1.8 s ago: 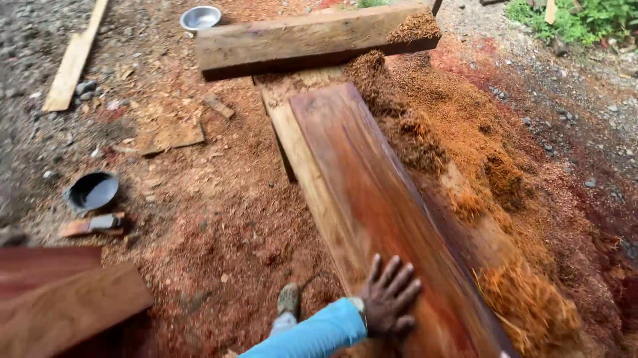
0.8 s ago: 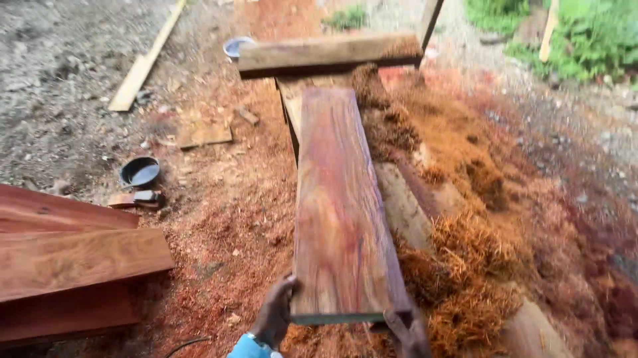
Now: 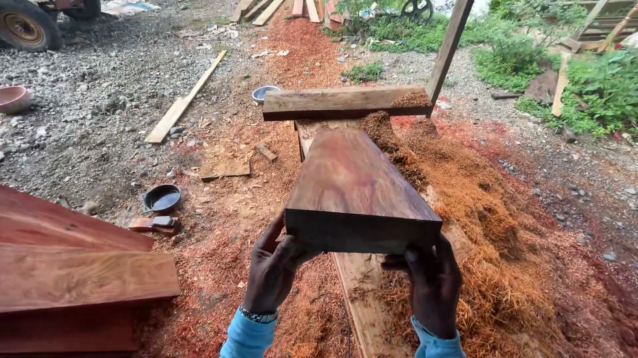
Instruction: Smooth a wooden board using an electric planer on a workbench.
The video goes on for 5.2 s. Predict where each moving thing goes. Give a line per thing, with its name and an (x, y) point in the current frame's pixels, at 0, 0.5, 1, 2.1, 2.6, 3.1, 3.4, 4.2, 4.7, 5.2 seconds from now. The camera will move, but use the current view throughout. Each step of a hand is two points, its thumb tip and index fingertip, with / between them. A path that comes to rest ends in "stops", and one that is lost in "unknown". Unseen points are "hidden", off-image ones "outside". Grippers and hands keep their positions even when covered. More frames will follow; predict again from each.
reddish-brown wooden board: (353, 179) (352, 181) (355, 182) (360, 183) (361, 234) (359, 237) (358, 239) (352, 227) stops
green electric planer: hidden hidden hidden hidden outside outside outside outside (381, 352) (373, 315)
left hand: (287, 237)/(289, 207) (289, 239)/(289, 208) (289, 241)/(290, 208) (307, 246)/(305, 208) (327, 326)/(334, 315) (337, 331)/(336, 331) (341, 335)/(338, 329) outside outside outside
right hand: (413, 252)/(426, 224) (413, 254)/(424, 227) (413, 255)/(424, 229) (430, 256)/(439, 232) outside/(428, 345) unknown

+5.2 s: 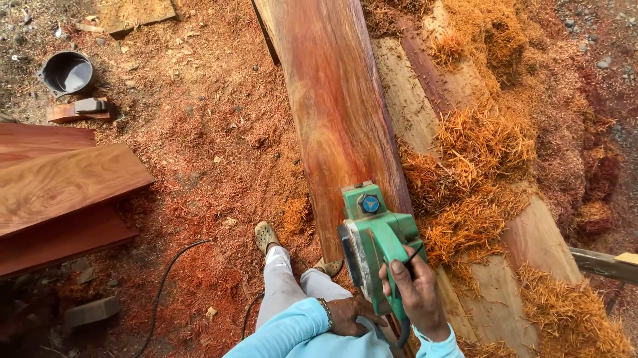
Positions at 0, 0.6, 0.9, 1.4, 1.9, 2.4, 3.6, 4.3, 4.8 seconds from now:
green electric planer: (381, 251) (349, 151) (336, 98) (373, 239) (382, 282) (331, 157) (403, 279) (373, 117) (359, 213)
left hand: (364, 331)/(386, 327) (333, 315)/(350, 295) (310, 305)/(319, 291) (270, 302)/(277, 298) (278, 302)/(286, 301) (264, 301)/(269, 297) (290, 293)/(295, 295) (298, 304)/(306, 298) (262, 309)/(269, 304)
right hand: (394, 260)/(382, 254) (360, 133)/(353, 140) (345, 68)/(340, 80) (391, 246)/(381, 240) (387, 306)/(382, 291) (338, 142)/(335, 148) (412, 316)/(401, 309) (384, 109)/(376, 123) (377, 230)/(370, 234)

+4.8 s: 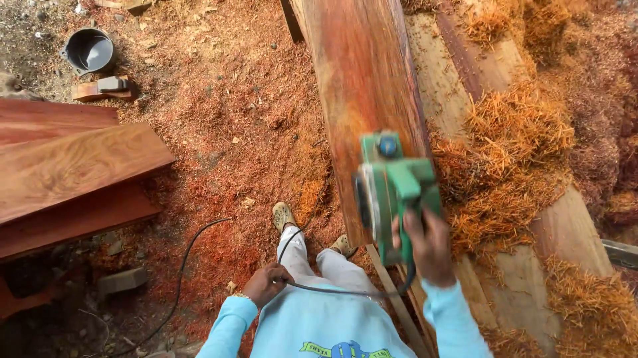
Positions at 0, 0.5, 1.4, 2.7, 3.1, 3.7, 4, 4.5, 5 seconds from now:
green electric planer: (396, 197) (381, 274) (360, 160) outside outside outside (368, 134) (402, 275) (397, 240)
left hand: (285, 286)/(292, 282) (288, 276)/(295, 275) (274, 274)/(284, 271) unknown
right hand: (407, 214)/(398, 218) (392, 320)/(387, 300) (354, 174)/(366, 169) outside outside outside (378, 155)/(378, 166) (418, 320)/(409, 311) (411, 277)/(403, 271)

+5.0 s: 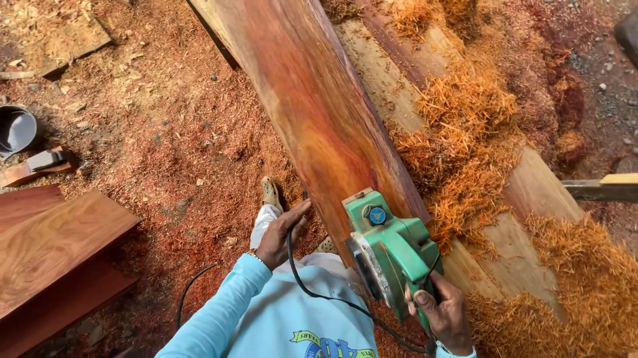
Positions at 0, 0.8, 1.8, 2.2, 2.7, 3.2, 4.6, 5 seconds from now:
green electric planer: (394, 254) (337, 143) outside outside outside outside (408, 214) (378, 159)
left hand: (304, 221)/(310, 203) (241, 170)/(248, 160) (230, 126)/(237, 124) (202, 143)/(209, 144) (216, 157)/(217, 160) (171, 142)/(169, 141) (296, 192)/(315, 173) (277, 148)/(283, 129)
right hand: (419, 289)/(408, 282) (351, 164)/(353, 169) outside outside outside outside (422, 245)/(422, 246) (385, 186)/(392, 187)

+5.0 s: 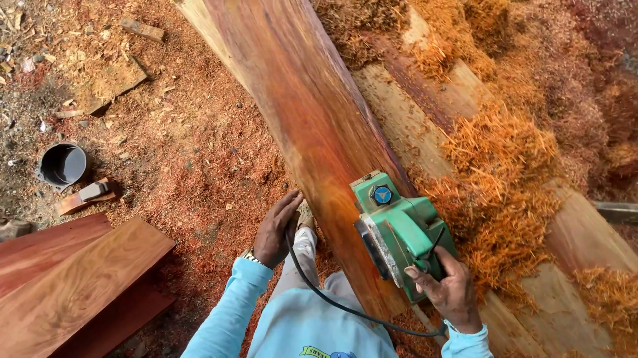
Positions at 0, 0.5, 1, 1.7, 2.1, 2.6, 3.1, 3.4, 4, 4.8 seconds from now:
green electric planer: (401, 234) (362, 163) (324, 92) outside outside outside (405, 207) (463, 308) (468, 298) (416, 188)
left hand: (298, 217)/(303, 197) (280, 144)/(263, 126) (259, 82)/(240, 73) (256, 80)/(237, 69) (255, 79)/(237, 68) (258, 81)/(242, 72) (297, 192)/(296, 167) (334, 253)/(353, 221) (333, 255)/(358, 226) (282, 178)/(293, 143)
right hand: (409, 268)/(417, 263) (366, 190)/(378, 187) (326, 111)/(339, 109) outside outside outside (407, 234)/(418, 226) (470, 350)/(480, 341) (473, 332)/(482, 322) (419, 209)/(428, 200)

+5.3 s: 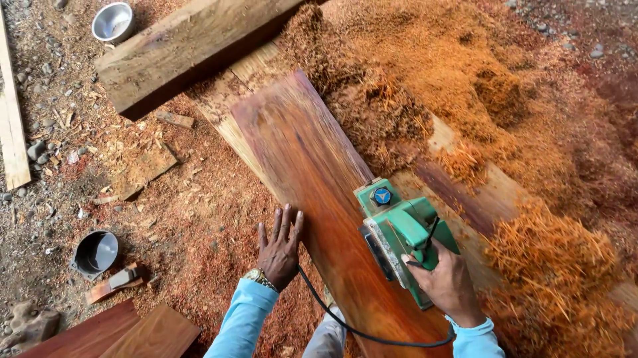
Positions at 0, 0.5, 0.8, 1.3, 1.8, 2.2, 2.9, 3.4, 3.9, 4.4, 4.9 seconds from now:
reddish-brown wooden board: (344, 224) (344, 224) (344, 224) (344, 224) (344, 224) (344, 224) (344, 224) (344, 224) (361, 252) (357, 244) (368, 243)
green electric planer: (406, 239) (342, 158) (313, 119) (287, 68) (365, 265) outside outside outside hidden hidden hidden
left hand: (290, 246)/(298, 211) (283, 240)/(295, 201) (288, 238)/(297, 202) (302, 230)/(296, 204) (299, 321)/(306, 303) outside outside outside outside outside outside
right hand: (407, 258)/(415, 246) (339, 169)/(350, 160) (310, 125)/(319, 120) (281, 63)/(297, 66) (366, 300)/(379, 273) outside outside outside outside outside outside

